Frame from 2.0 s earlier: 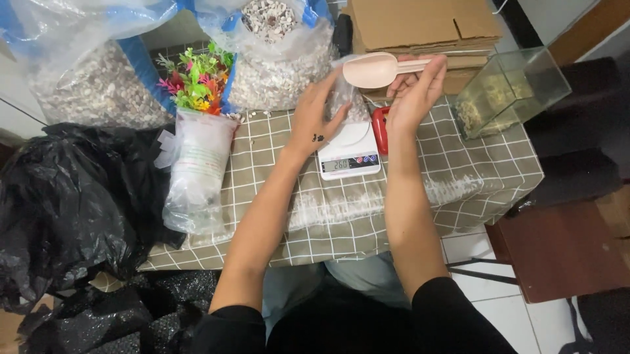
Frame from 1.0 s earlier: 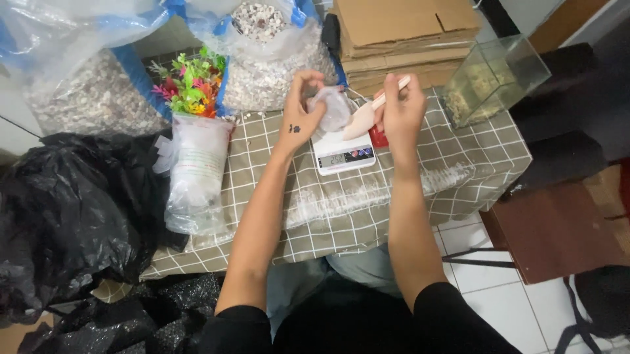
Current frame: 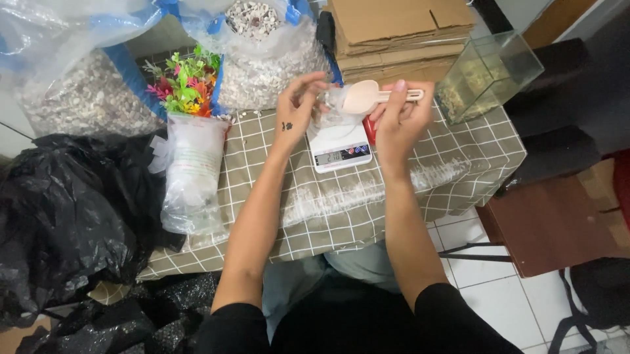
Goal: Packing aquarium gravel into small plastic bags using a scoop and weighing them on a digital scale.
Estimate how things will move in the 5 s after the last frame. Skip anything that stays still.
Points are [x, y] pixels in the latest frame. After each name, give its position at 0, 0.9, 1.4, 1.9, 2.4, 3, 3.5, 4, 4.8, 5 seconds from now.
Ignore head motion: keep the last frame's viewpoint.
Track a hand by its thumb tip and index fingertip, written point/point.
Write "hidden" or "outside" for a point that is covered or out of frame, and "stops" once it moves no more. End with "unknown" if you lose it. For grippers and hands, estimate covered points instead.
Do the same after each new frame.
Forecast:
pale pink plastic scoop: [375, 96] [407, 93] [378, 77] [365, 79] [376, 77] [377, 84] [371, 102] [368, 107] [371, 101] [369, 100]
small clear plastic bag of gravel: [333, 106] [341, 107] [344, 102] [341, 107] [344, 104] [350, 117] [340, 113] [342, 101] [344, 106] [344, 107]
left hand: [316, 86]/[325, 74] [341, 129]/[342, 88] [330, 96]/[341, 92] [344, 103]/[343, 92] [340, 101]/[341, 96] [354, 111]/[354, 100] [329, 95]/[341, 96] [337, 103]/[347, 85] [339, 112]/[350, 85] [359, 127]/[356, 82]
right hand: [406, 83]/[402, 87] [448, 92]/[439, 92] [393, 94]/[400, 91] [374, 96]/[370, 86] [367, 90]/[359, 89] [359, 105]/[367, 110] [376, 108]/[386, 106] [365, 108]/[376, 108] [367, 87]/[367, 89] [365, 88]/[364, 89]

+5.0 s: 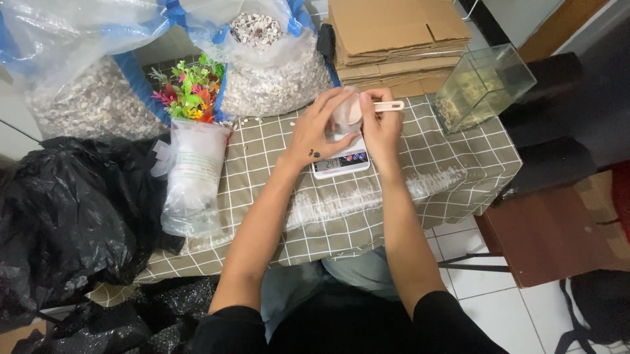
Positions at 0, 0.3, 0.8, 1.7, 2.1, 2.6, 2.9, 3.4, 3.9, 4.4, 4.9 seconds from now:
pale pink plastic scoop: [366, 107] [346, 93] [348, 91] [359, 99] [375, 98] [375, 102] [380, 106] [369, 101] [390, 97] [346, 23] [390, 58]
left hand: [357, 133]/[354, 89] [346, 116]/[337, 82] [349, 114]/[342, 81] [356, 119]/[338, 73] [327, 110]/[326, 91] [324, 96]/[323, 100] [324, 108]/[326, 100] [320, 119]/[338, 89] [333, 114]/[335, 82] [330, 127]/[330, 82] [303, 97]/[311, 85]
right hand: [362, 96]/[362, 96] [388, 93]/[396, 85] [407, 101]/[418, 94] [353, 99]/[357, 86] [378, 90]/[375, 93] [379, 93]/[374, 97] [387, 97]/[381, 102] [377, 93]/[367, 96] [410, 88]/[398, 93] [356, 22]/[355, 18] [404, 67]/[405, 55]

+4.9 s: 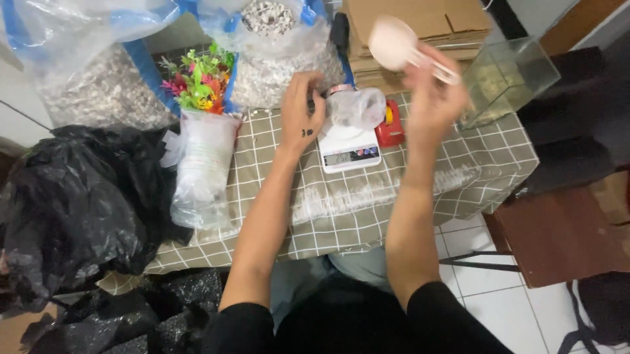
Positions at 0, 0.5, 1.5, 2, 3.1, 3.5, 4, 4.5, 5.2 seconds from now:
pale pink plastic scoop: [408, 53] [390, 103] [382, 113] [410, 107] [427, 94] [413, 112] [364, 109] [366, 111] [410, 108]
left hand: [314, 92]/[323, 80] [326, 95]/[340, 88] [331, 115]/[330, 102] [324, 98]/[324, 98] [312, 84]/[316, 92] [317, 90]/[321, 89] [330, 108]/[332, 99] [330, 113]/[330, 99] [329, 99]/[329, 99]
right hand: [423, 63]/[425, 49] [402, 95]/[392, 100] [406, 108]/[389, 117] [442, 107]/[425, 108] [459, 99]/[444, 93] [445, 105]/[424, 109] [372, 106]/[366, 107] [378, 104]/[368, 103] [443, 103]/[422, 107]

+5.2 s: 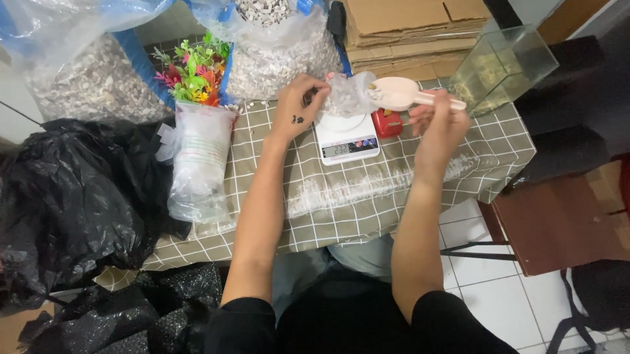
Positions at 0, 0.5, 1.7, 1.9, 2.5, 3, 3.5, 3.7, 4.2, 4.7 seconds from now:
pale pink plastic scoop: [411, 96] [386, 36] [374, 106] [376, 110] [365, 101] [398, 95] [420, 93] [408, 87] [312, 19] [415, 78]
left hand: [328, 87]/[329, 88] [317, 78]/[324, 78] [334, 100]/[331, 88] [334, 101]/[330, 87] [332, 97]/[327, 86] [325, 91]/[326, 92] [319, 85]/[321, 87] [316, 85]/[319, 86] [322, 87]/[322, 90] [323, 86]/[324, 84]
right hand: [445, 90]/[423, 95] [416, 29]/[403, 29] [386, 101]/[380, 105] [381, 106]/[377, 110] [391, 92]/[376, 98] [429, 94]/[411, 96] [458, 101]/[440, 96] [447, 92]/[427, 89] [316, 50]/[314, 24] [444, 85]/[433, 76]

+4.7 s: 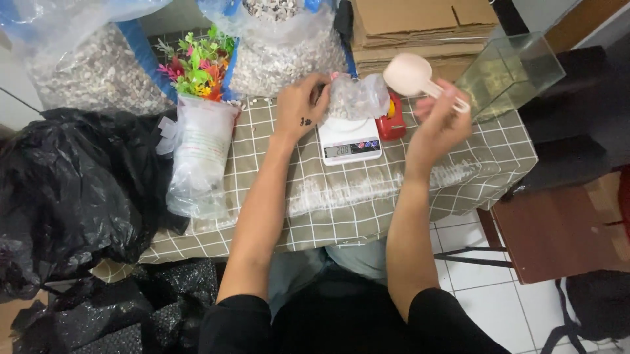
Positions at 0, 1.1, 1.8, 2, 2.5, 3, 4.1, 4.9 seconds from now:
pale pink plastic scoop: [421, 83] [372, 107] [383, 106] [412, 106] [396, 38] [405, 65] [369, 103] [417, 106]
left hand: [327, 86]/[329, 85] [331, 97]/[346, 74] [329, 92]/[338, 82] [324, 85]/[333, 80] stops
right hand: [450, 91]/[439, 82] [375, 107]/[371, 107] [411, 102]/[396, 104] [445, 106]/[424, 106] [418, 38]/[419, 29] [419, 72]/[417, 61] [387, 96]/[373, 103] [452, 102]/[428, 102]

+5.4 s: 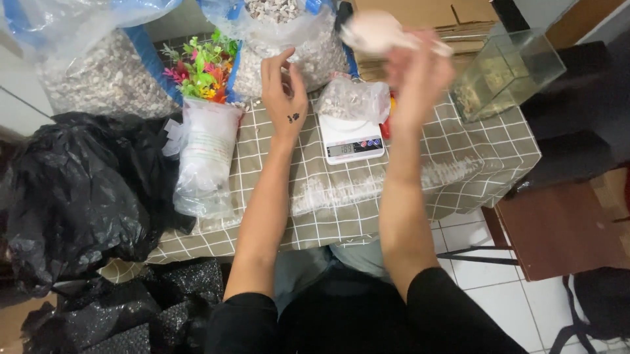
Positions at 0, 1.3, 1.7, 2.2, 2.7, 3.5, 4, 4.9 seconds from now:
pale pink plastic scoop: [392, 35] [397, 101] [388, 101] [377, 98] [426, 98] [414, 54] [366, 48] [379, 103]
left hand: [293, 66]/[295, 51] [320, 77]/[329, 77] [323, 85]/[332, 72] [333, 93]/[341, 71] [321, 81]/[331, 70] [317, 80]/[323, 76] [327, 86]/[335, 80] [335, 94]/[341, 88]
right hand: [419, 36]/[408, 32] [424, 90]/[405, 98] [407, 93]/[395, 101] [402, 92]/[386, 94] [456, 98]/[436, 97] [453, 51]/[428, 50] [373, 59]/[375, 43] [398, 95]/[389, 100]

